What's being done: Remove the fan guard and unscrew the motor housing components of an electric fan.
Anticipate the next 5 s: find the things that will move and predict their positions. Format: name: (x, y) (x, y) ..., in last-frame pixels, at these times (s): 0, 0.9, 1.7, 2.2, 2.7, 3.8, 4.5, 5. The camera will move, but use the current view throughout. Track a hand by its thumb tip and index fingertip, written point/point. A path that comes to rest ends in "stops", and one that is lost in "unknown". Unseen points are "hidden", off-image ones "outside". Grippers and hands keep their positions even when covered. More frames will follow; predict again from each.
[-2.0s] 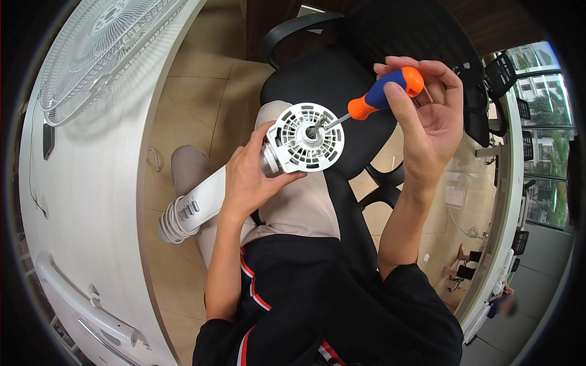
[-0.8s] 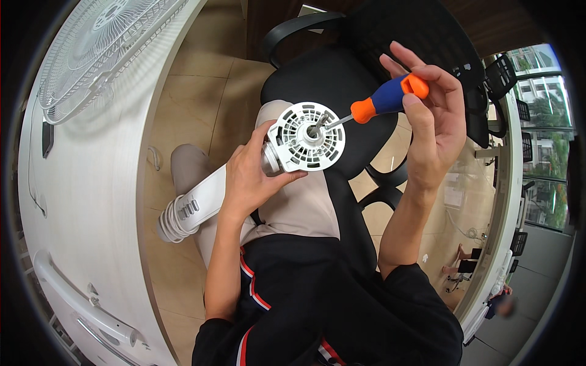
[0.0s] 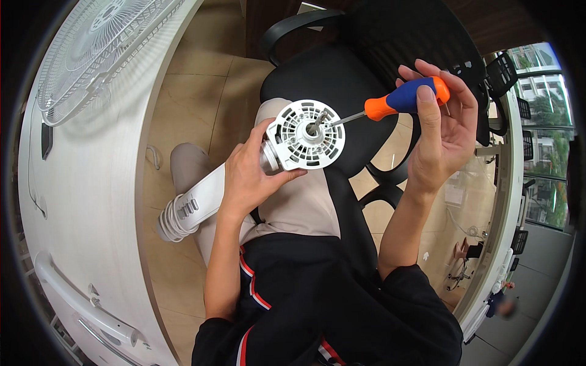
orange and blue screwdriver: (396, 103) (388, 62) (75, 227) (71, 283) (54, 229) (421, 145) (370, 150) (359, 146)
white fan motor housing with neck: (302, 137) (301, 138) (304, 133) (309, 127) (306, 131) (298, 139) stops
small metal screw: (328, 126) (258, 117) (106, 236) (93, 237) (71, 206) stops
left hand: (302, 172)/(274, 120) (310, 170)/(279, 118) (310, 164)/(277, 118) (317, 160)/(281, 116) (316, 162)/(282, 116) (297, 174)/(270, 122) (301, 171)/(273, 120) (302, 172)/(274, 122)
right hand: (423, 88)/(440, 68) (485, 52)/(464, 15) (56, 207)/(54, 181) (78, 278)/(59, 282) (39, 214)/(31, 192) (488, 144)/(479, 117) (444, 110)/(410, 142) (434, 96)/(399, 132)

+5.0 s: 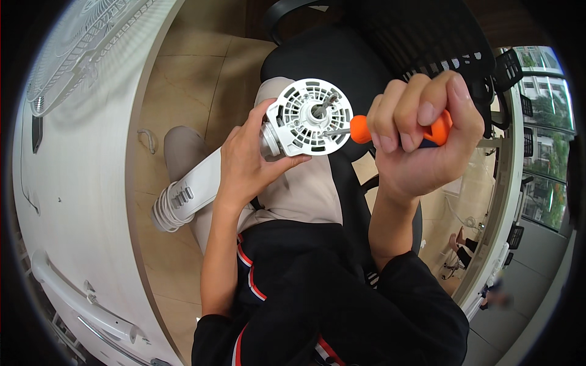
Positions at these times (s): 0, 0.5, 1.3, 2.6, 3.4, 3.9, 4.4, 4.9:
orange and blue screwdriver: (380, 129) (384, 120) (392, 116) (370, 104) (372, 103) (381, 103) (381, 99) (379, 96)
right hand: (464, 81)/(426, 117) (466, 75)/(422, 91) (472, 78)/(441, 85) (416, 52)/(369, 88) (445, 96)/(380, 42) (450, 83)/(398, 50) (444, 80)/(387, 46) (443, 72)/(394, 42)

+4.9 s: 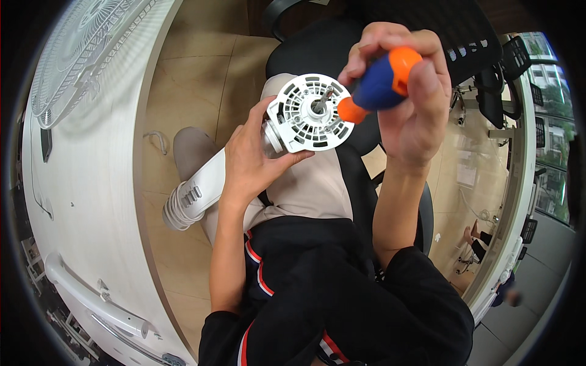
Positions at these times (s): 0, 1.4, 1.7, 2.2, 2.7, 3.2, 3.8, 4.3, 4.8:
orange and blue screwdriver: (374, 90) (380, 117) (378, 93) (385, 83) (389, 89) (384, 80) (387, 80) (393, 81) (397, 88)
right hand: (440, 60)/(386, 31) (448, 105)/(395, 62) (441, 84)/(412, 47) (398, 94)/(422, 40) (380, 100)/(424, 48) (372, 100)/(416, 45) (383, 95)/(417, 37) (384, 82)/(419, 30) (390, 90)/(421, 51)

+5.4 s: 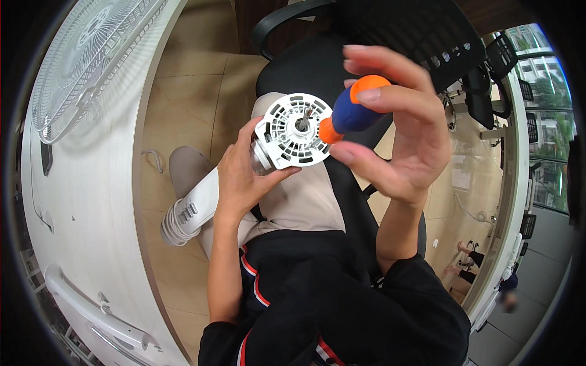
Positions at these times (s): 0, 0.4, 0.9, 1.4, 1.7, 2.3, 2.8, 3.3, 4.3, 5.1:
orange and blue screwdriver: (350, 112) (352, 110) (362, 115) (360, 111) (363, 108) (368, 116) (364, 104) (363, 103) (358, 105) (373, 106)
left hand: (298, 168)/(263, 119) (298, 168)/(263, 119) (297, 168)/(264, 119) (298, 168)/(263, 118) (297, 168)/(264, 119) (296, 169)/(262, 113) (302, 160)/(292, 135) (306, 152)/(301, 139) (307, 154)/(305, 138) (309, 154)/(307, 137)
right hand: (348, 133)/(362, 86) (354, 131)/(369, 85) (359, 138)/(400, 92) (361, 131)/(393, 88) (359, 126)/(397, 78) (364, 145)/(404, 88) (367, 121)/(391, 75) (369, 123)/(384, 67) (365, 118)/(381, 60) (363, 110)/(399, 59)

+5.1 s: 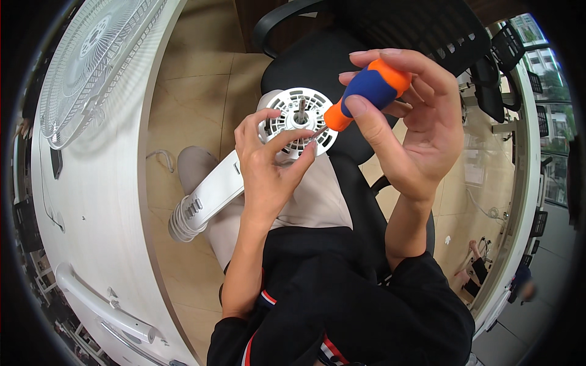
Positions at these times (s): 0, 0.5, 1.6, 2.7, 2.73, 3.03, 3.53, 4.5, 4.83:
orange and blue screwdriver: (362, 97) (393, 100) (357, 124) (309, 105) (307, 104) (281, 102) (288, 97) (297, 103) (294, 92)
left hand: (309, 149)/(306, 133) (308, 146)/(305, 135) (297, 149)/(280, 129) (300, 149)/(284, 132) stops
right hand: (353, 102)/(385, 46) (413, 87)/(448, 47) (361, 133)/(416, 81) (310, 110)/(333, 64) (308, 107)/(329, 63) (273, 88)/(279, 56) (303, 83)/(306, 57) (297, 40)/(308, 79) (302, 15)/(277, 50)

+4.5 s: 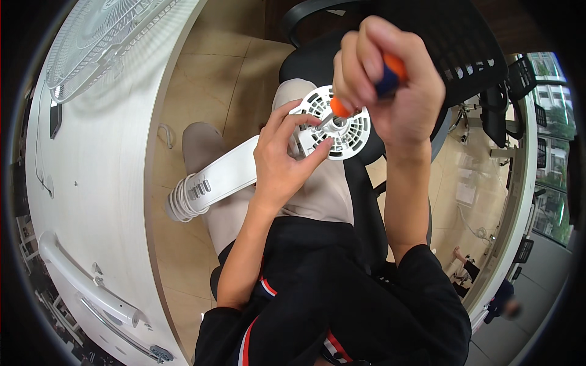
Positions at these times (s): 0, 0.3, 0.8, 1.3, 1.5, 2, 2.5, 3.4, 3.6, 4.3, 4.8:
orange and blue screwdriver: (359, 91) (354, 81) (357, 92) (345, 84) (337, 81) (352, 86) (350, 82) (351, 87) (363, 81) (356, 82) (360, 88)
right hand: (374, 35)/(372, 72) (379, 14)/(343, 37) (348, 71)/(358, 49) (346, 78)/(346, 35) (333, 85)/(336, 35) (347, 88)/(359, 40) (353, 99)/(364, 48) (355, 108)/(367, 53) (352, 93)/(374, 44) (371, 96)/(365, 49) (359, 100)/(366, 56)

